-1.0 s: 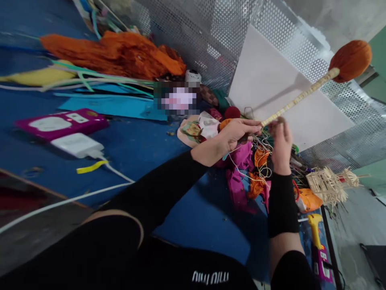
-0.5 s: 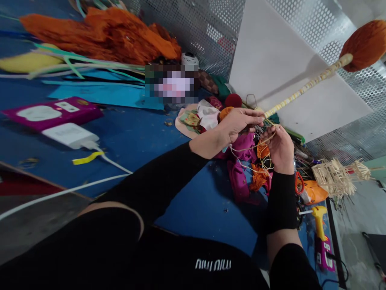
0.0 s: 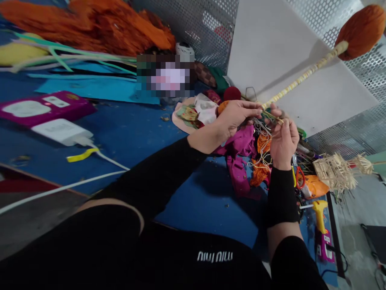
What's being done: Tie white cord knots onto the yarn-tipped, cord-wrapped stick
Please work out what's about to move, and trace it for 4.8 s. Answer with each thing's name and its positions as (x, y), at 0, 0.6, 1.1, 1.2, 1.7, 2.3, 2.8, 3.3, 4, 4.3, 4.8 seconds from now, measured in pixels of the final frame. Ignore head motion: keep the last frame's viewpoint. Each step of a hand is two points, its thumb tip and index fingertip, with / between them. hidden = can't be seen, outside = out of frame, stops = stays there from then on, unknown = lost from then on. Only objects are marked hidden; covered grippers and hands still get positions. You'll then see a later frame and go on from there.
cord-wrapped stick with orange yarn tip: (299, 81) (300, 104) (294, 122) (294, 124) (299, 134) (286, 125) (270, 109) (284, 124) (304, 96) (302, 106) (302, 114)
thin white cord: (261, 140) (263, 141) (269, 148) (269, 149) (269, 152) (270, 147) (269, 131) (267, 140) (263, 140) stops
left hand: (260, 113)/(264, 111) (262, 122)/(267, 119) (261, 129)/(265, 126) (261, 130)/(265, 127) (263, 132)/(265, 126) (261, 123)/(267, 122) (238, 104)/(244, 98) (244, 114)/(247, 108) (259, 114)/(265, 109) (265, 120)/(268, 117) (263, 123)/(268, 122)

